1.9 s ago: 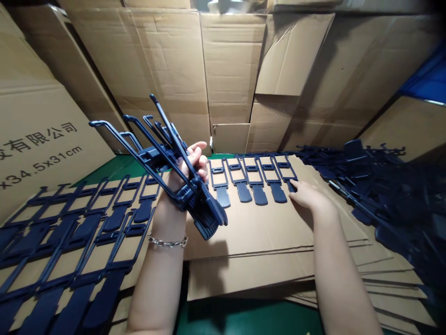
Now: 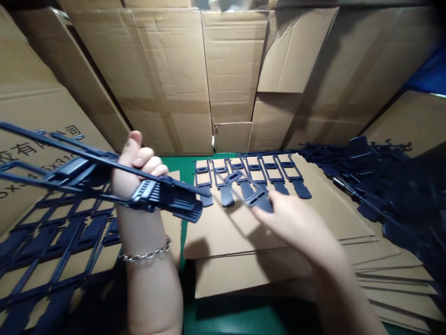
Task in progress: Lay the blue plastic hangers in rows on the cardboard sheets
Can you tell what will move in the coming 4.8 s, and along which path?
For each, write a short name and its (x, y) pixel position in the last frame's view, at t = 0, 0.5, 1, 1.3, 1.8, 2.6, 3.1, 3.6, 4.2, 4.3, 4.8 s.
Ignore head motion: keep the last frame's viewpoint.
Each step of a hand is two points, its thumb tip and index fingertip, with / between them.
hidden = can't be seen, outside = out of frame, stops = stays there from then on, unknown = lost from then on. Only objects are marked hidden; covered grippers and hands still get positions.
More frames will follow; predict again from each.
blue plastic hanger: (247, 191) (211, 228) (208, 239) stops
blue plastic hanger: hidden hidden hidden (184, 184) (232, 176) (238, 233) (234, 228) (234, 232) (235, 236) stops
blue plastic hanger: hidden hidden hidden hidden hidden hidden hidden (198, 180) (278, 220) (282, 223) (281, 233)
bunch of blue plastic hangers: (108, 181) (86, 185) (144, 177) (166, 177) (166, 177) (111, 178) (137, 174) (174, 180) (138, 181) (137, 181) (147, 180)
left hand: (132, 141)/(137, 135) (117, 146)/(117, 140) (183, 142)/(191, 143) (205, 145)/(222, 151) (216, 166)/(227, 156) (153, 145)/(159, 145) (176, 141)/(187, 139) (216, 144)/(236, 183) (170, 140)/(187, 154) (165, 140)/(182, 153) (177, 142)/(193, 155)
right hand: (258, 206)/(268, 213) (215, 250)/(224, 256) (192, 250)/(212, 238) (206, 231)/(214, 195) (241, 223)/(244, 210) (246, 256)/(252, 234) (238, 243)/(244, 228) (219, 234)/(223, 195) (281, 236)/(277, 237) (285, 244)/(283, 238) (290, 262)/(289, 247)

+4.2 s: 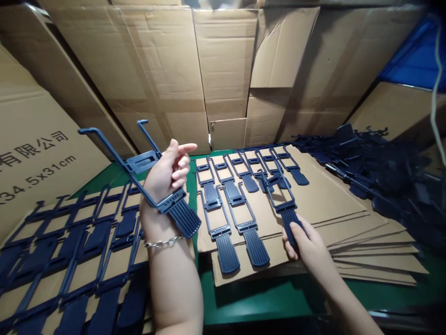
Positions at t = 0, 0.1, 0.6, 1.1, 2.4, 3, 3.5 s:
blue plastic hanger: (284, 205) (287, 207) (286, 218) (286, 218) (268, 218) stops
bunch of blue plastic hangers: (152, 177) (149, 177) (159, 176) (158, 176) (180, 176) (224, 187) (304, 207)
left hand: (179, 135)/(196, 148) (173, 135)/(191, 147) (185, 137)/(201, 150) (185, 137)/(202, 149) (208, 147)/(216, 153) (256, 150)/(268, 158) (219, 170)/(212, 176)
right hand: (289, 218)/(284, 221) (293, 225)/(289, 222) (298, 242)/(295, 230) (299, 238)/(295, 226) (279, 235)/(283, 217) (245, 243)/(247, 201) (314, 221)/(310, 226)

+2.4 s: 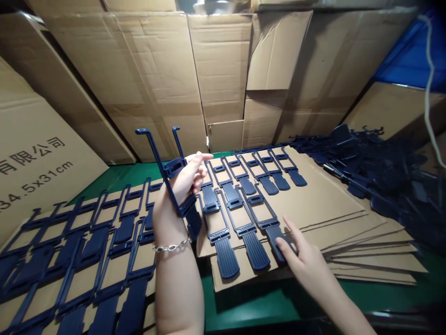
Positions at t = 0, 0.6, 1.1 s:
bunch of blue plastic hangers: (178, 181) (221, 192) (303, 209)
left hand: (205, 151)/(213, 157) (252, 155)/(265, 161) (216, 174)/(210, 179)
right hand: (278, 238)/(282, 219) (244, 248)/(244, 205) (313, 223)/(309, 228)

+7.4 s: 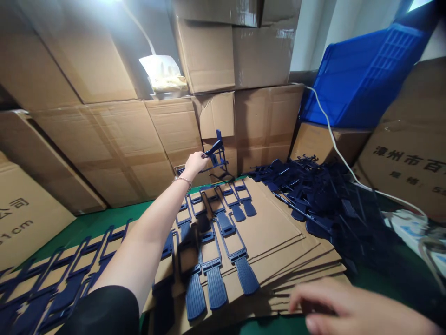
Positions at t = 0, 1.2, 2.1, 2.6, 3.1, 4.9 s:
tangled bunch of blue hangers: (211, 158) (209, 124) (146, 185) (169, 221) (188, 241) hidden
left hand: (208, 159)/(206, 160) (204, 128)/(205, 128) (145, 192)/(137, 190) (174, 216)/(175, 215) (179, 234)/(174, 235) (183, 191)/(191, 179)
right hand: (301, 307)/(289, 300) (227, 165)/(232, 145) (210, 197)/(201, 189) (186, 218)/(173, 214) (207, 221)/(197, 218) unknown

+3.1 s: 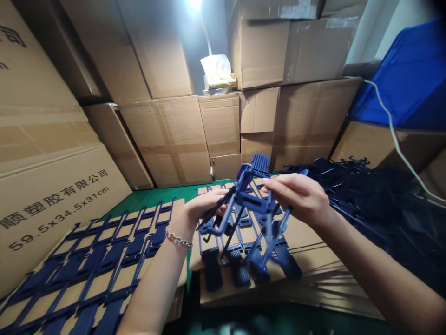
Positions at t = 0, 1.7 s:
left hand: (236, 204)/(230, 205) (240, 168)/(245, 160)

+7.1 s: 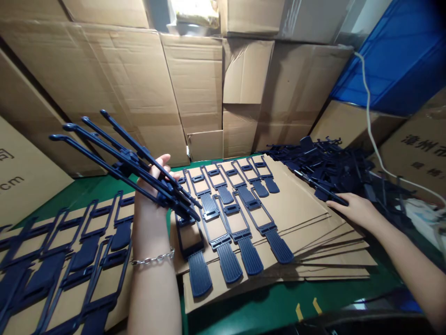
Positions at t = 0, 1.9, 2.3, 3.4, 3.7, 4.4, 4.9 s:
tangled bunch of blue hangers: (139, 172) (128, 169) (132, 170) (153, 172) (165, 179) (160, 182) (160, 183)
blue plastic hanger: hidden (376, 211) (380, 199) (403, 122) (213, 138) (224, 142) (271, 162)
left hand: (163, 157)/(167, 157) (154, 160)/(165, 155) (162, 159)/(169, 156) (178, 157)/(184, 158) (185, 162)/(189, 161) (189, 166)/(188, 166) (183, 162)/(187, 160)
right hand: (329, 200)/(334, 197) (372, 216)/(380, 217) unknown

